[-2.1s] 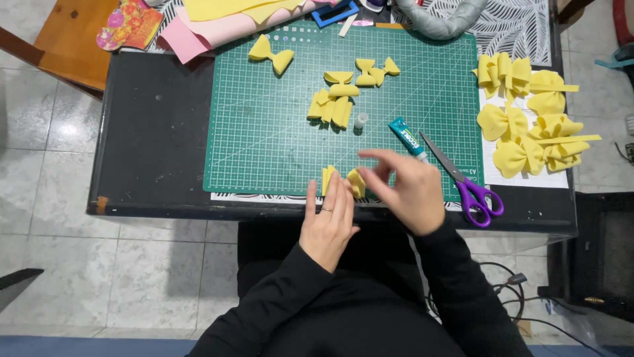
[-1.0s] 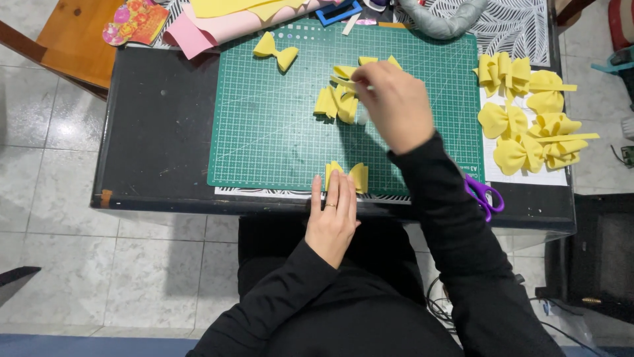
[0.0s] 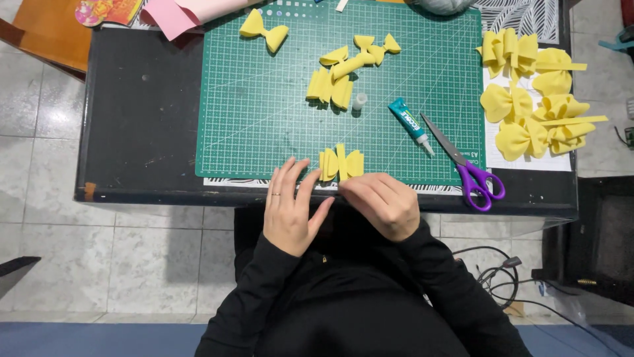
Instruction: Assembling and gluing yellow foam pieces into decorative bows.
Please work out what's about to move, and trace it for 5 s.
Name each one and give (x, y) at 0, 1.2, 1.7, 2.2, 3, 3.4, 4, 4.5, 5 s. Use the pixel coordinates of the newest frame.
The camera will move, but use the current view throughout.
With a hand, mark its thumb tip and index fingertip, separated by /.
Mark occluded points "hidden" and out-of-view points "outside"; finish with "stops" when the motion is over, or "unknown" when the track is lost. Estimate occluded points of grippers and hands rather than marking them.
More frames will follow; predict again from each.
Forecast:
layered yellow foam bow: (342, 165) (344, 171) (440, 110) (468, 73) (514, 11) stops
thin yellow foam strip: (342, 163) (345, 171) (438, 112) hidden hidden (516, 17) stops
layered yellow foam bow: (329, 90) (329, 90) (329, 90) (329, 90) (329, 90) (337, 86) (337, 87) (335, 123) (341, 149)
thin yellow foam strip: hidden hidden hidden hidden hidden hidden hidden (322, 60) (328, 81)
left hand: (334, 197)/(320, 169) (339, 184)/(324, 140) (330, 189)/(309, 146) (278, 203)/(263, 176) (288, 139)/(278, 111) (327, 108)/(329, 79) (315, 83)/(321, 84) (303, 64)/(306, 59) (318, 114)/(313, 94)
right hand: (345, 189)/(342, 184) (345, 175)/(353, 147) (439, 119)/(462, 82) unknown

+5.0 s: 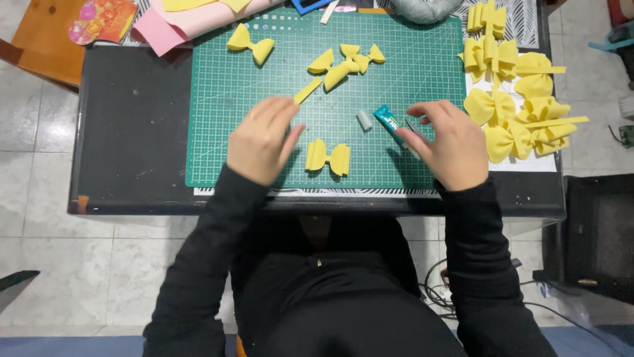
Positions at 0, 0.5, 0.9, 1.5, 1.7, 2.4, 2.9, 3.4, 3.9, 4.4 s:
teal glue tube: (390, 125) (399, 121) (440, 130) (417, 142) (411, 144) (382, 144) (370, 145) stops
left hand: (304, 124)/(298, 104) (335, 175)/(331, 153) (324, 195)/(319, 174) (365, 210)/(344, 164) (374, 214)/(348, 160) (381, 206)/(351, 158) stops
right hand: (401, 134)/(412, 116) (400, 129)/(412, 120) (435, 138)/(450, 107) (439, 138)/(437, 127) (441, 137)/(434, 129) (411, 134)/(404, 136) (388, 137)/(384, 137) stops

